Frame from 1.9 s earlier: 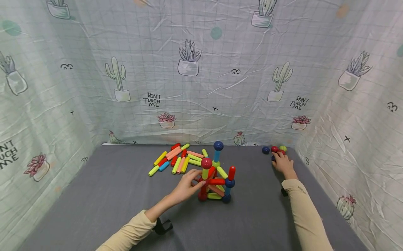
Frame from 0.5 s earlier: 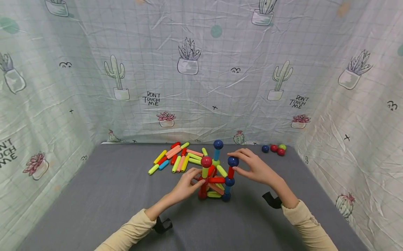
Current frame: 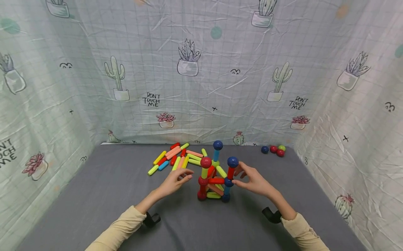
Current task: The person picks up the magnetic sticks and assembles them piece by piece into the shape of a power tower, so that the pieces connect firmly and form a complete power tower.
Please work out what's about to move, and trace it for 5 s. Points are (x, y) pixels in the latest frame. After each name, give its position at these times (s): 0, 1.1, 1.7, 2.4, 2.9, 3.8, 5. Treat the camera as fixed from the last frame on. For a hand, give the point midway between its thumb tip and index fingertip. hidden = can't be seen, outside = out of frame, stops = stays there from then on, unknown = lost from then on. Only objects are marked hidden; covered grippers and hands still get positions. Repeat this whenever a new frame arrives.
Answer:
dark blue magnetic ball: (233, 162) (233, 162) (233, 162) (233, 162) (233, 162) (233, 161) (213, 163)
long lime green stick: (176, 164) (174, 167) (196, 152) (217, 156) (223, 174) (218, 171) hidden
left hand: (192, 176) (168, 173) (197, 155) (216, 160) (217, 171) (202, 179) (184, 164)
right hand: (231, 174) (232, 178) (232, 180) (231, 179) (230, 179) (230, 184) (244, 170)

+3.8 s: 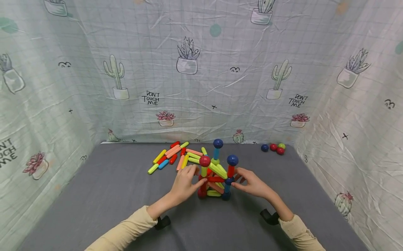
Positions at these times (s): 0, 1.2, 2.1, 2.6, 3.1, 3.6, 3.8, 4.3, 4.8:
dark blue magnetic ball: (233, 160) (213, 161) stops
long salmon pink stick: (180, 162) (181, 164) (179, 144) (232, 161) (235, 166) (229, 170) (228, 172) (225, 170) (223, 169)
left hand: (202, 177) (184, 162) (172, 146) (220, 157) (225, 167) (222, 170) (221, 170) (219, 166) (207, 177)
right hand: (230, 182) (244, 168) (240, 163) (239, 163) (239, 163) (242, 165) (241, 165) (237, 165) (234, 172)

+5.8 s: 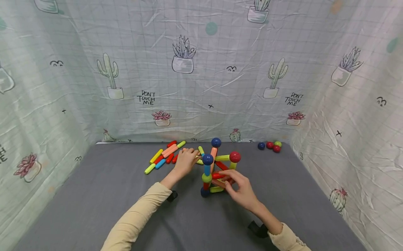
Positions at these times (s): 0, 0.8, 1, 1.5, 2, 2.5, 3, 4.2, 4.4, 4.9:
long yellow stick: (181, 163) (180, 164) (179, 154) (214, 148) (220, 152) (227, 169) (225, 170) (220, 167) stops
short red stick: (175, 159) (175, 159) (175, 159) (175, 159) (175, 159) (175, 159) (175, 159) (175, 159) (176, 157) (183, 146)
left hand: (198, 157) (175, 166) (172, 155) (211, 150) (220, 156) (224, 170) (222, 167) (179, 159) (178, 162) (183, 148)
right hand: (221, 178) (237, 161) stops

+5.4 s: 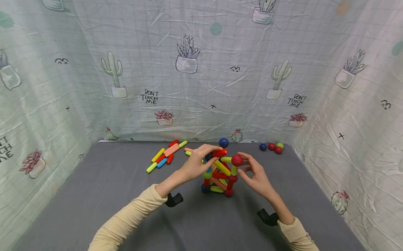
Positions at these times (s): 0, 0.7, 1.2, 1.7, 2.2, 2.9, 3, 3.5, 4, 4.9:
magnetic stick and ball tower: (222, 174) (222, 174) (220, 173) (213, 173) stops
dark blue magnetic ball: (224, 143) (224, 143) (226, 143) (229, 156) stops
long lime green stick: (227, 160) hidden hidden (216, 167) stops
short red stick: (220, 153) (226, 159) (222, 157) (208, 150) (208, 151) (208, 151) (208, 151) hidden hidden (207, 150)
short red stick: (170, 159) (170, 159) (170, 159) (170, 159) (178, 150) (187, 139) (199, 141) (216, 156) (220, 158) (216, 158)
left hand: (219, 155) (221, 157) (206, 172) (198, 157) (171, 158) (191, 141) (201, 142) (219, 157) (220, 159) (200, 178)
right hand: (236, 162) (237, 163) (232, 178) (210, 187) (239, 159) (232, 158) (231, 158) (231, 159) (231, 158) (226, 175)

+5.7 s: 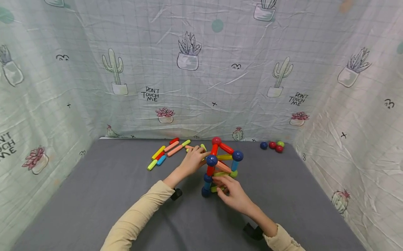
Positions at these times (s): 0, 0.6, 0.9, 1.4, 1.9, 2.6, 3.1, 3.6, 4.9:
short light blue stick: (162, 160) (163, 158) (163, 157) (177, 144) (222, 154) (227, 158) stops
left hand: (208, 159) (175, 156) (163, 159) (174, 148) (222, 157) (223, 161) (211, 161) (206, 176) (152, 163)
right hand: (214, 184) (242, 158) (237, 159) (236, 158) (236, 158) (235, 159) (232, 167) (231, 173) (239, 158)

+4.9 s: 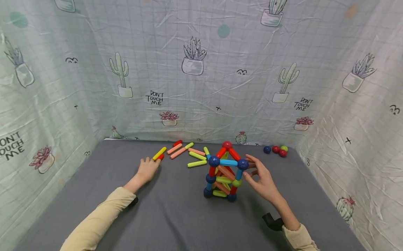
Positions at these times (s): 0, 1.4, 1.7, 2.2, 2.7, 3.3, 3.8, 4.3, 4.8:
short red stick: (161, 158) (161, 158) (161, 158) hidden hidden (195, 146) (244, 152) (246, 155) (246, 155)
left hand: (155, 166) (228, 136) (216, 136) (169, 154) (162, 163) (195, 150) (244, 154) (234, 144) (183, 141)

